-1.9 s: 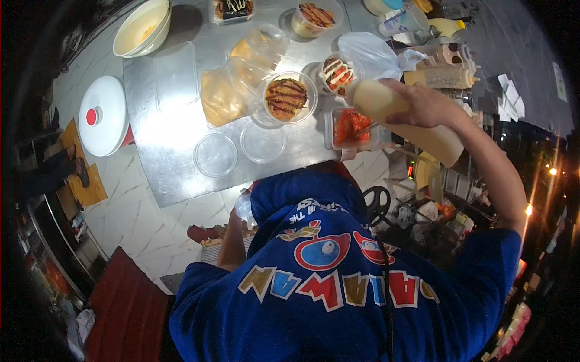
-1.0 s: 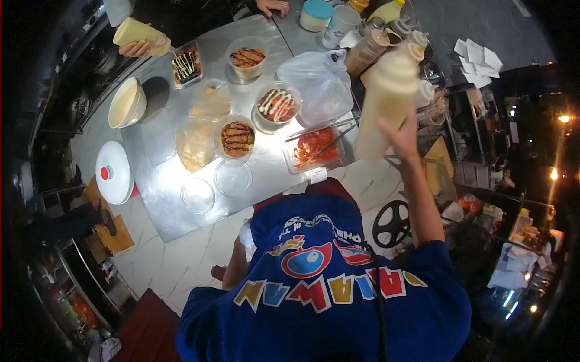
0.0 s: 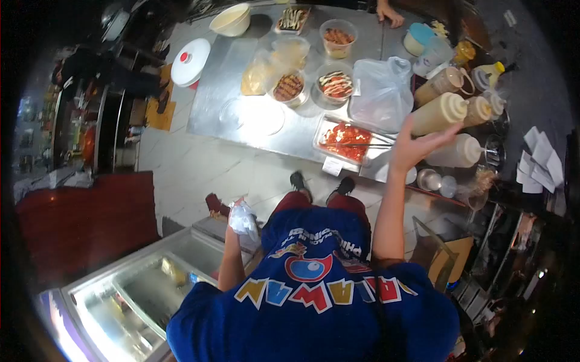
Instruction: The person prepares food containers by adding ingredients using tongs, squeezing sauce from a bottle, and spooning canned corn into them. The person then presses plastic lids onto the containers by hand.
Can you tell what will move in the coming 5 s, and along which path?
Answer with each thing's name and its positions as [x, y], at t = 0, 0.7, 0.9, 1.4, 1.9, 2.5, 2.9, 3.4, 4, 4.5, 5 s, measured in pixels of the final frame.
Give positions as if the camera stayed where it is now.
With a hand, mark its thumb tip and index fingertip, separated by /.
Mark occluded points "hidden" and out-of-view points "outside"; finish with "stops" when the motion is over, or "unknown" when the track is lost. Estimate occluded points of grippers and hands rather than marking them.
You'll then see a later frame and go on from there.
crumpled small plastic bag: [243, 220] [454, 203] [464, 183] [452, 167] [455, 170] [455, 170] [455, 170] [455, 170] [455, 170] hidden hidden
half-open can of corn: hidden hidden hidden [477, 77] [475, 76] [483, 47] [492, 34] [332, 137] [269, 133] [307, 114] [301, 96]
metal spoon: hidden hidden hidden hidden hidden [495, 37] [467, 51] [356, 116] [270, 128] [319, 109] [325, 90]
left hand: [239, 199]/[242, 208] [362, 185]/[372, 173] [433, 119]/[437, 115] [464, 63]/[471, 58] [471, 83]/[479, 73] [493, 50]/[488, 38] [496, 23]/[482, 3] [339, 168]/[346, 114] [262, 156]/[289, 113] [309, 143]/[322, 94] [310, 116]/[310, 80]
right hand: [411, 114]/[459, 122] [450, 211]/[467, 216] [464, 190]/[474, 196] [456, 185]/[450, 185] [462, 192]/[460, 188] [458, 206]/[463, 195] [501, 205]/[500, 201] [354, 131]/[359, 120] [273, 133]/[270, 129] [329, 112]/[324, 103] [341, 78]/[332, 86]

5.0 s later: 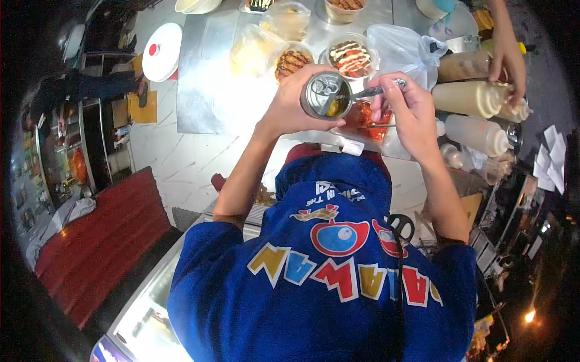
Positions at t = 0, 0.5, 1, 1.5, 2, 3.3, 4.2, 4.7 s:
half-open can of corn: [327, 96] [310, 81] [298, 80] [292, 82] [288, 85] [310, 86] [344, 107] [344, 100]
metal spoon: [364, 93] [359, 73] [387, 51] [396, 55] [376, 45] [378, 67] [361, 120] [384, 100]
left hand: [342, 122]/[337, 75] [327, 101]/[309, 60] [322, 98]/[296, 61] [317, 100]/[288, 60] [313, 102]/[284, 64] [328, 108]/[313, 65] [346, 137]/[360, 90] [353, 125]/[354, 82]
right hand: [387, 81]/[372, 86] [396, 60]/[381, 64] [427, 55]/[413, 52] [427, 60]/[415, 57] [406, 44]/[394, 44] [396, 85]/[391, 76] [371, 128]/[364, 120] [403, 95]/[392, 94]

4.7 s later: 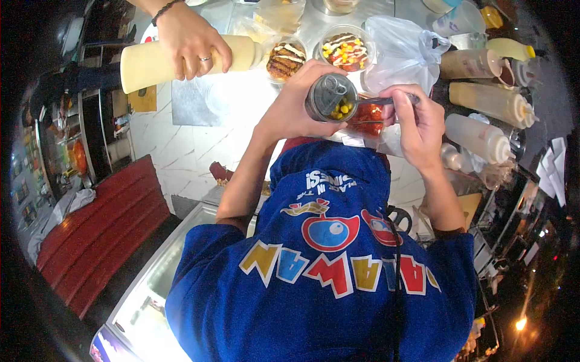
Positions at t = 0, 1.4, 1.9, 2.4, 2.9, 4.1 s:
half-open can of corn: [332, 99] [318, 103] [317, 104] [309, 95] [306, 84] [283, 83]
metal spoon: [373, 100] [362, 96] [360, 91] [357, 85] [374, 71] [394, 38]
left hand: [340, 125]/[343, 79] [330, 129]/[330, 79] [331, 131]/[333, 82] [323, 121]/[320, 71] [331, 112]/[308, 58] [309, 104]/[278, 60]
right hand: [395, 95]/[383, 94] [390, 80]/[374, 87] [348, 114]/[342, 109] [391, 67]/[373, 72] [415, 49]/[397, 55] [426, 43]/[414, 41]

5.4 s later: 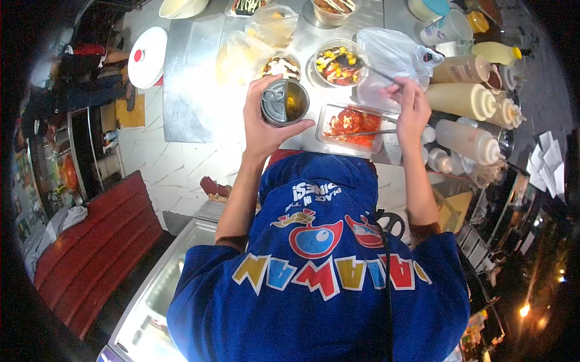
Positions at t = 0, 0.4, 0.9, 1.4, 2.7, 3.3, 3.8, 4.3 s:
half-open can of corn: [285, 102] [288, 100] [284, 104] [264, 112] [521, 43] hidden hidden hidden
metal spoon: [379, 73] [375, 91] [374, 75] [366, 80] hidden hidden hidden hidden
left hand: [310, 122]/[281, 78] [315, 121]/[284, 79] [307, 123]/[283, 79] [284, 132]/[264, 89] [520, 57]/[521, 33] [487, 54]/[493, 44] [310, 13]/outside [276, 127]/[248, 106]
right hand: [404, 85]/[394, 80] [392, 111]/[388, 104] [396, 95]/[390, 88] [391, 100]/[385, 93] [567, 200]/[568, 186] [520, 212]/[521, 204] [433, 200]/[440, 183] [329, 194]/[325, 185]

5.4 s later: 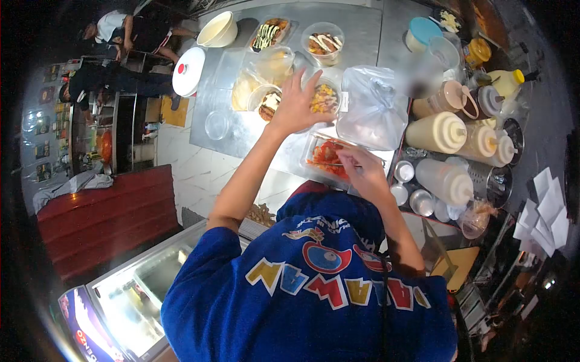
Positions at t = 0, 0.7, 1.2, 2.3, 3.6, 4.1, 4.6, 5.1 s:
round plastic tub of food with brown sauce: [269, 105] [269, 105] [269, 105] [269, 105] [259, 135] [260, 138] [261, 127] [256, 114]
clear round plastic lid: [217, 125] [217, 125] hidden [249, 106] [250, 132] [252, 135] [256, 124] [253, 113]
left hand: [333, 113]/[322, 72] [328, 87]/[322, 66] [269, 79]/[288, 71] [262, 128]/[262, 94] [261, 145]/[256, 117] [262, 153]/[256, 116] [265, 135]/[260, 114] [256, 144]/[240, 126]
right hand: [347, 159]/[343, 153] [332, 105]/[331, 91] [299, 113]/[317, 76] [256, 123]/[261, 109] [230, 140]/[230, 119] [236, 134]/[240, 110] [235, 121]/[248, 111] [285, 99]/[305, 74]

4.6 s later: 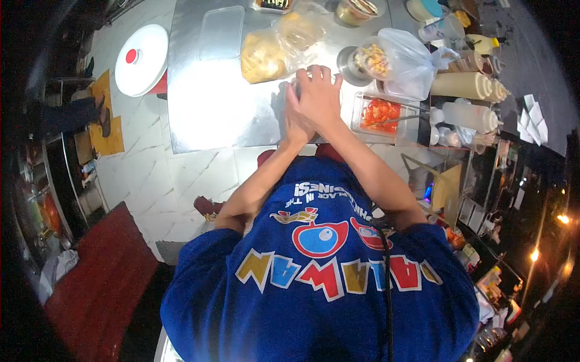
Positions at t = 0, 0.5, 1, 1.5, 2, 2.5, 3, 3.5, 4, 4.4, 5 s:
round plastic tub of food with brown sauce: [309, 95] [300, 80] [300, 80] [300, 80] [300, 80] [300, 80] [300, 80] [300, 80] [300, 80] hidden hidden
clear round plastic lid: [373, 57] [376, 52] [372, 56] [373, 58] [369, 55] [369, 51] [376, 54] [368, 62] [405, 66] hidden hidden
clear round plastic lid: [309, 91] [300, 78] [300, 78] [300, 78] [300, 78] [300, 78] [300, 78] [300, 78] [300, 78] hidden hidden
left hand: [326, 104]/[308, 79] [310, 118]/[279, 99] [385, 73]/[363, 41] [383, 81]/[364, 42] [386, 76]/[358, 34] [379, 73]/[347, 38] [385, 70]/[360, 39] [370, 71]/[353, 41] [375, 164]/[377, 156] [486, 228]/[484, 228] [490, 268]/[489, 268]
right hand: [289, 90]/[301, 75] [364, 57]/[378, 34] [364, 54]/[373, 34] [374, 46]/[370, 37] [348, 43]/[357, 26] [359, 46]/[361, 29] [357, 39]/[364, 30] [352, 47]/[373, 30] [413, 160]/[410, 160] [442, 239]/[437, 241] [427, 251]/[422, 253]

